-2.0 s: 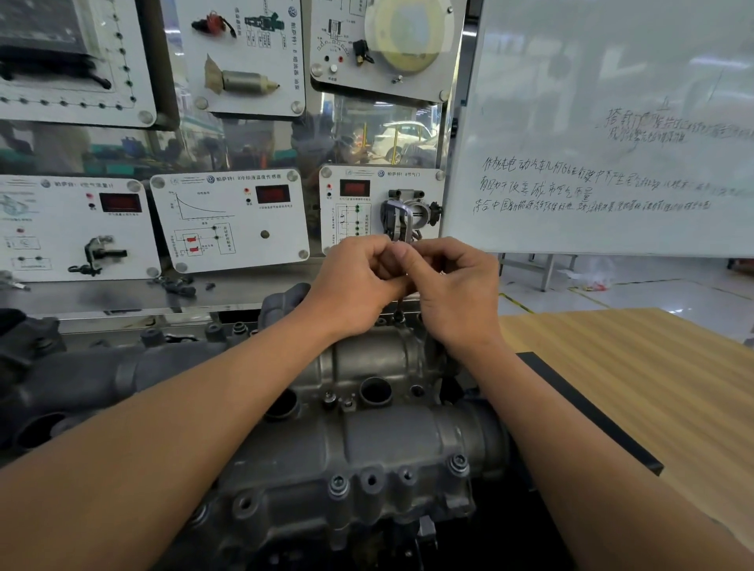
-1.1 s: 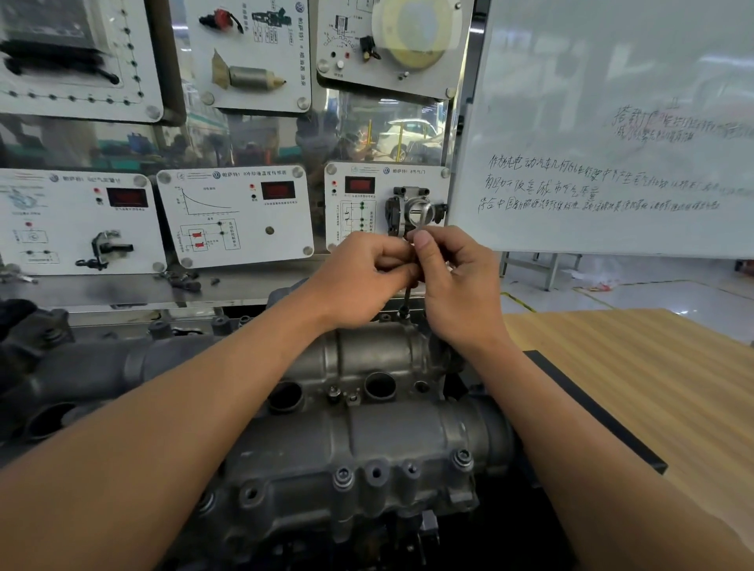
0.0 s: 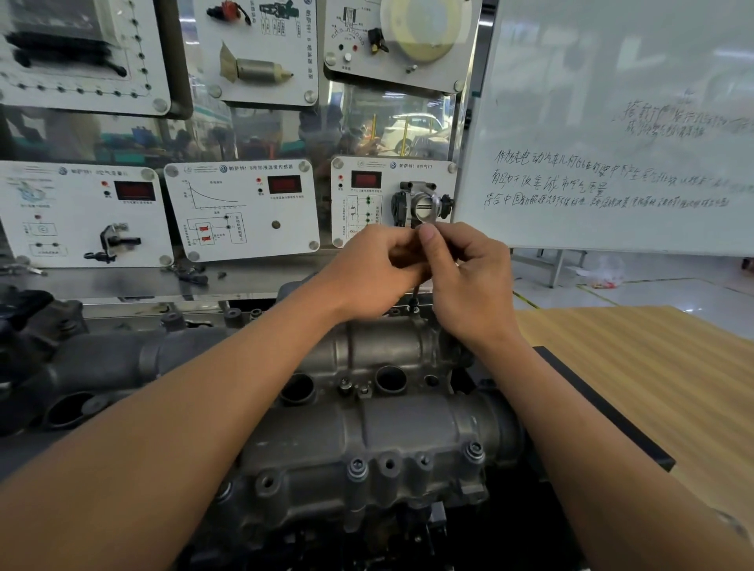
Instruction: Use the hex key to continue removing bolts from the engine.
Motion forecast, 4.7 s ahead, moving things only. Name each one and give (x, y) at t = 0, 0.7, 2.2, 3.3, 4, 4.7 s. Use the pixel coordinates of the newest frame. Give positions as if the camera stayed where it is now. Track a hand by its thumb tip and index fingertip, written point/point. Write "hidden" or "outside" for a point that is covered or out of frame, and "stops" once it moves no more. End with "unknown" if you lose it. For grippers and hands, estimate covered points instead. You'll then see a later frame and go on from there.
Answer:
L-shaped metal hex key: (423, 250) (425, 250) (420, 255) (439, 235) (345, 203) (341, 250)
silver socket-head bolt: hidden hidden hidden hidden (352, 308) (335, 313)
left hand: (427, 266)/(439, 257) (427, 272)/(438, 269) (431, 274)/(421, 273) (424, 296)/(431, 286) (341, 250)/(355, 243) (349, 279)/(351, 282)
right hand: (427, 229)/(413, 234) (422, 228)/(411, 239) (421, 226)/(416, 243) (437, 218)/(429, 235) (342, 189)/(334, 218) (337, 240)/(335, 262)

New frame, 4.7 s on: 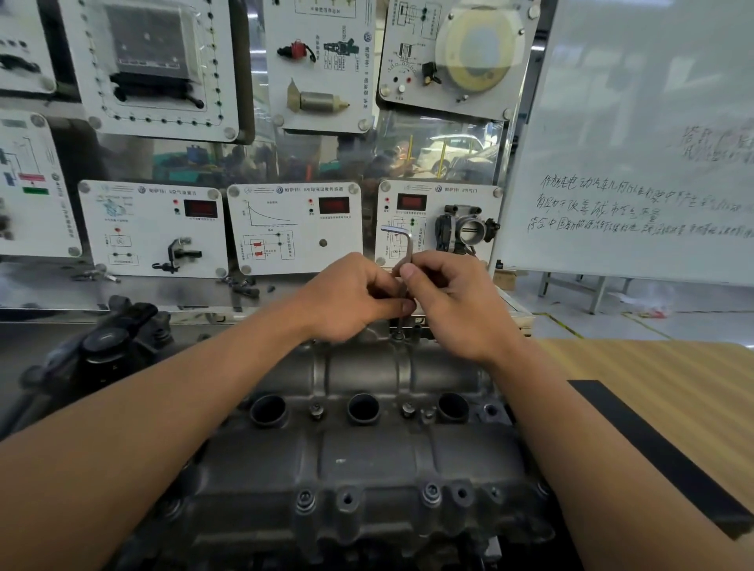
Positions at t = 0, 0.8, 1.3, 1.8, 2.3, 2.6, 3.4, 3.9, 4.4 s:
left hand: (412, 304)/(412, 307) (411, 298)/(425, 290) (407, 302)/(421, 293) (410, 299)/(426, 286) (421, 299)/(422, 284) (405, 301)/(418, 296) (420, 307)/(426, 294) (408, 299)/(418, 288) (401, 298)/(413, 287)
right hand: (404, 268)/(400, 288) (405, 257)/(396, 273) (409, 260)/(398, 275) (405, 257)/(394, 270) (402, 256)/(400, 262) (411, 255)/(393, 258) (396, 259)/(397, 268) (406, 254)/(395, 269) (413, 252)/(400, 270)

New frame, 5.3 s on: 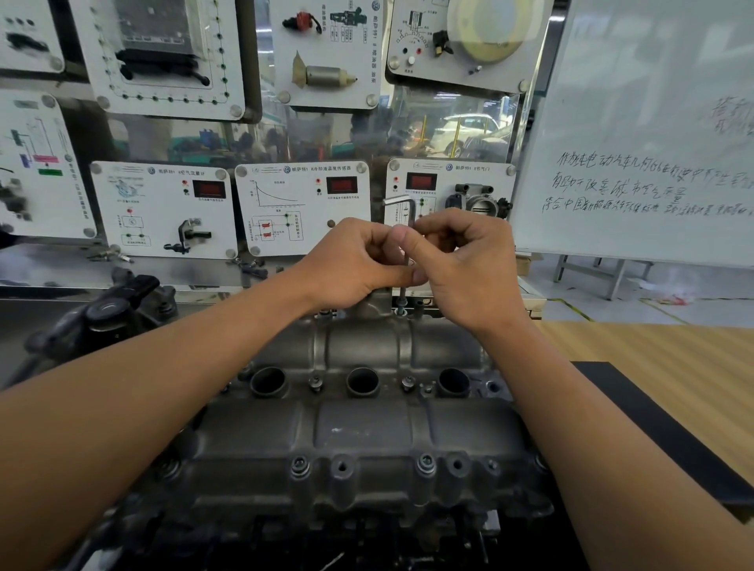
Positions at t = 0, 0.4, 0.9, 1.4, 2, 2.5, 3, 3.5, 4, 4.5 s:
L-shaped metal hex key: (408, 246) (408, 246) (411, 246) (407, 242) (410, 245) (410, 242) (409, 245) (410, 243) (403, 220) (414, 171)
left hand: (423, 278)/(405, 267) (414, 270)/(416, 256) (410, 267)/(421, 261) (409, 267)/(424, 262) (410, 264)/(415, 262) (407, 260)/(415, 265) (409, 269)/(415, 259) (407, 308)/(403, 298) (398, 267)/(413, 246) (416, 307)/(412, 289)
right hand: (400, 230)/(407, 235) (403, 226)/(399, 231) (410, 225)/(399, 238) (411, 226)/(395, 231) (412, 219)/(396, 235) (412, 221)/(396, 231) (410, 222)/(395, 242) (402, 218)/(419, 260) (403, 199)/(396, 227) (416, 133)/(409, 178)

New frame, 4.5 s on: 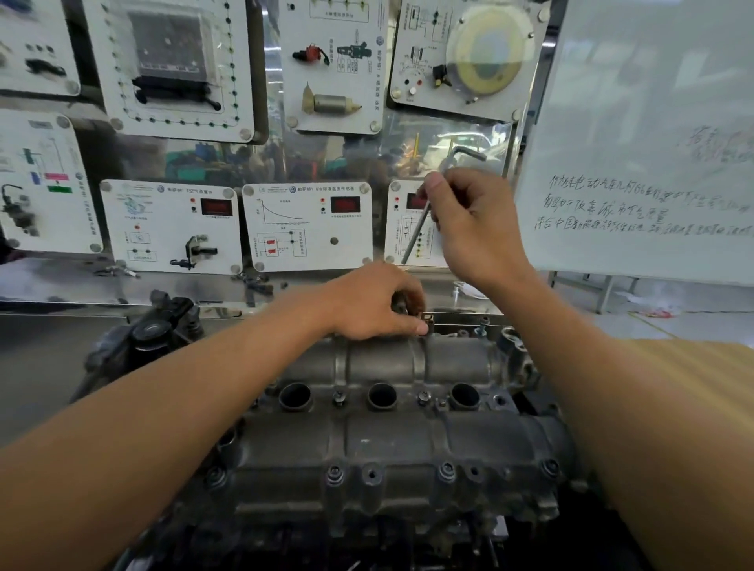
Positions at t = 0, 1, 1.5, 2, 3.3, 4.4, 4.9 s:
L-shaped metal hex key: (429, 205) (342, 272) stops
left hand: (428, 326)/(422, 309) (343, 309)/(343, 320) (346, 311)/(339, 315) (344, 294)/(360, 285) (362, 295)/(358, 283) (346, 293)/(365, 284) (357, 290)/(360, 284)
right hand: (432, 173)/(424, 211) (333, 259)/(352, 284) (318, 260)/(342, 280) (340, 259)/(347, 282) (332, 268)/(344, 269) (344, 259)/(336, 271) (337, 258)/(335, 273)

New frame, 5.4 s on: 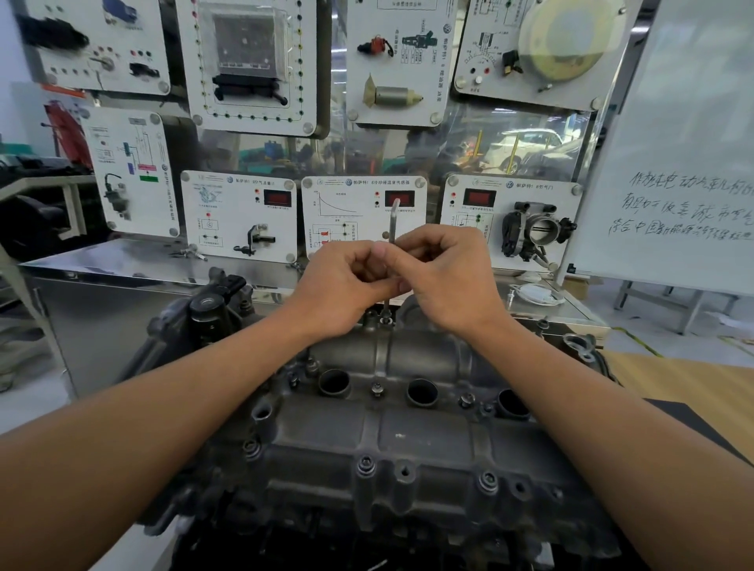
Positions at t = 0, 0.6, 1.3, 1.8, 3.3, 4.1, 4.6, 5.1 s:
left hand: (408, 283)/(402, 276) (407, 284)/(400, 276) (404, 279)/(409, 273) (405, 278)/(410, 267) (400, 275)/(417, 263) (405, 275)/(382, 273) (398, 276)/(408, 262) (398, 270)/(388, 270)
right hand: (378, 247)/(385, 254) (377, 247)/(384, 257) (384, 242)/(385, 259) (386, 244)/(385, 263) (397, 231)/(390, 255) (384, 239)/(386, 251) (378, 242)/(379, 252) (389, 231)/(382, 249)

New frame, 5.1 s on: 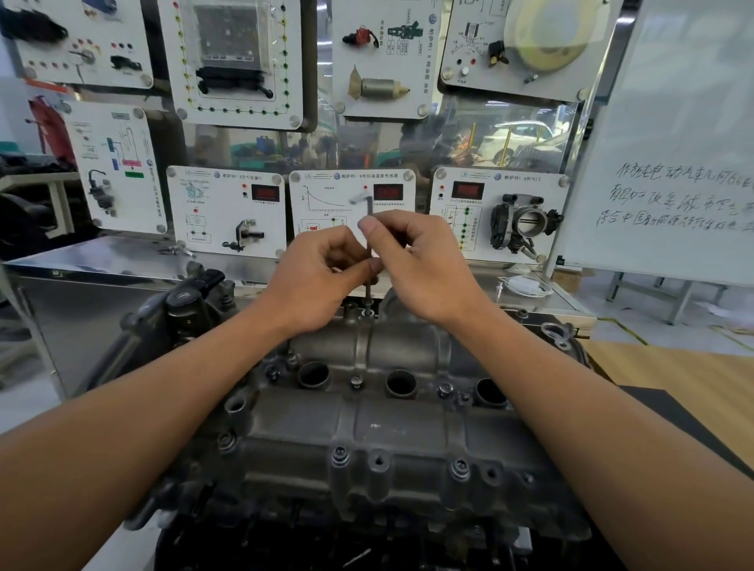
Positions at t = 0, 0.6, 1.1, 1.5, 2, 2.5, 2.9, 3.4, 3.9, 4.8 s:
L-shaped metal hex key: (369, 245) (367, 249) (368, 245) (279, 228) (291, 250) (299, 246) (296, 255) (296, 252) (295, 255) (290, 257)
left hand: (378, 262)/(368, 262) (382, 264)/(385, 253) (386, 263)/(365, 262) (275, 237)/(287, 237) (290, 261)/(289, 265) (302, 270)/(306, 273) (295, 272)/(301, 279) (303, 271)/(301, 272) (298, 268)/(312, 260) (299, 266)/(310, 263)
right hand: (366, 223)/(360, 241) (356, 228)/(362, 240) (359, 223)/(364, 246) (271, 200)/(284, 230) (279, 220)/(292, 247) (292, 216)/(299, 240) (287, 226)/(293, 248) (278, 236)/(287, 246) (285, 225)/(293, 251) (277, 227)/(293, 257)

